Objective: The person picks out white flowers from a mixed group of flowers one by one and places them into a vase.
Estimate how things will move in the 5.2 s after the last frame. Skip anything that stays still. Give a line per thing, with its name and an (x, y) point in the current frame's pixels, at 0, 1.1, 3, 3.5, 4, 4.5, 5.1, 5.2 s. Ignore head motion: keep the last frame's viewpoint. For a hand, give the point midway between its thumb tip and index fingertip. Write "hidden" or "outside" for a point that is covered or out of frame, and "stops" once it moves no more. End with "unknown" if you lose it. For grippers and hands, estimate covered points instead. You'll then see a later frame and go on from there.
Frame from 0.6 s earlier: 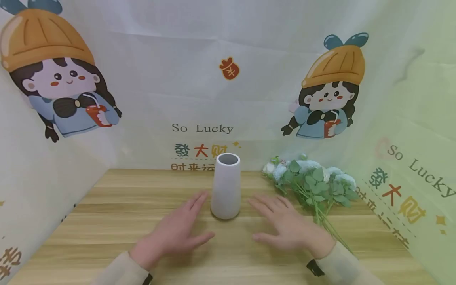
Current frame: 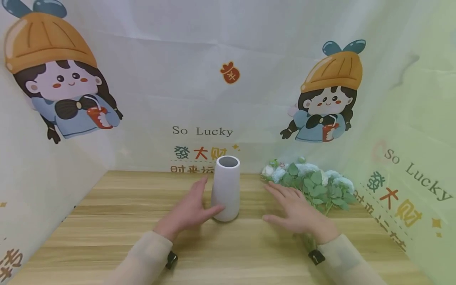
pale blue flower sprig: (312, 185) (310, 185) (305, 182) (305, 175) (290, 170) (268, 182) (264, 193) (266, 195)
left hand: (211, 187) (222, 183) stops
right hand: (257, 196) (303, 194) (303, 197) (302, 194) (289, 191) (266, 202) stops

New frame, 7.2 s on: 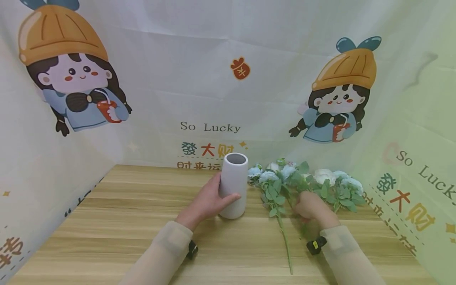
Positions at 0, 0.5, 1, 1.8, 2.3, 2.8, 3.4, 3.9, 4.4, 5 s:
white rose: (286, 189) (284, 181) (285, 173) (286, 154) (289, 141) (291, 133) (285, 121) (308, 118) (299, 125) (274, 126)
right hand: (290, 205) (284, 201) (282, 198) (282, 182) (282, 172) (280, 162) (270, 148) (273, 138) (262, 141) (246, 147)

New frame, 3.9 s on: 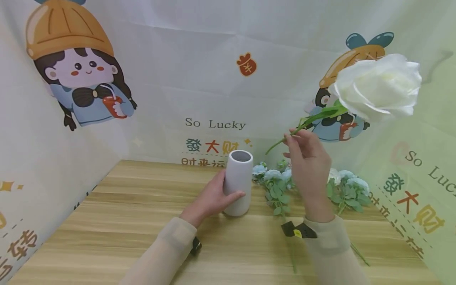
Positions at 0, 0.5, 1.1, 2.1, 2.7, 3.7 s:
white rose: (317, 117) (307, 124) (281, 124) (246, 134) (229, 138) (225, 136)
right hand: (280, 137) (268, 139) (251, 145) (238, 154) (236, 156) (248, 161)

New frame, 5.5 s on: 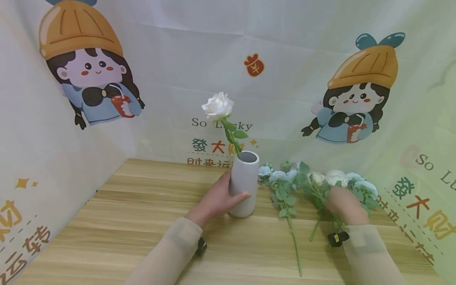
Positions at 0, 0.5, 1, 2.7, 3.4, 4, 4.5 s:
pale blue flower sprig: (306, 183) (300, 181) (291, 185) (287, 186) stops
white rose: (323, 193) (323, 193) (323, 193) hidden (323, 186) (320, 171) (316, 161)

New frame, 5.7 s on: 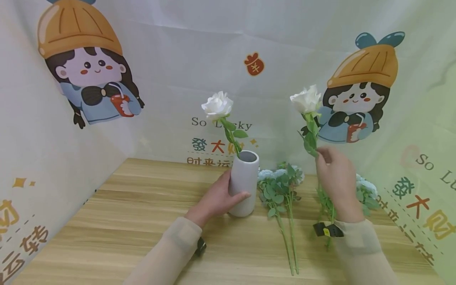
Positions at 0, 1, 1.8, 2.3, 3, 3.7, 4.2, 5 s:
white rose: (312, 139) (292, 129) (313, 129) (294, 127) (262, 131) (243, 145) stops
right hand: (306, 151) (284, 141) (288, 134) (272, 138) (253, 147) (252, 150) (251, 151) (273, 159)

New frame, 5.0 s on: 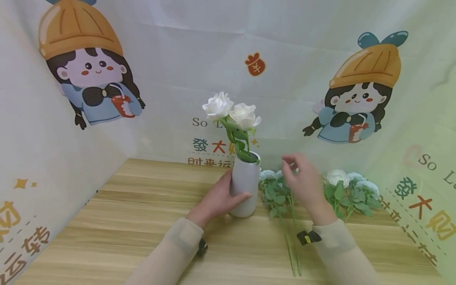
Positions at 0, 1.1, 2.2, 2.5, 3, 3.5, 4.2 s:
white rose: (336, 194) (334, 194) (333, 189) (332, 184) (332, 175) (334, 163) (331, 152)
right hand: (274, 160) (326, 194) (327, 197) (327, 195) (326, 188) (323, 172) (319, 162)

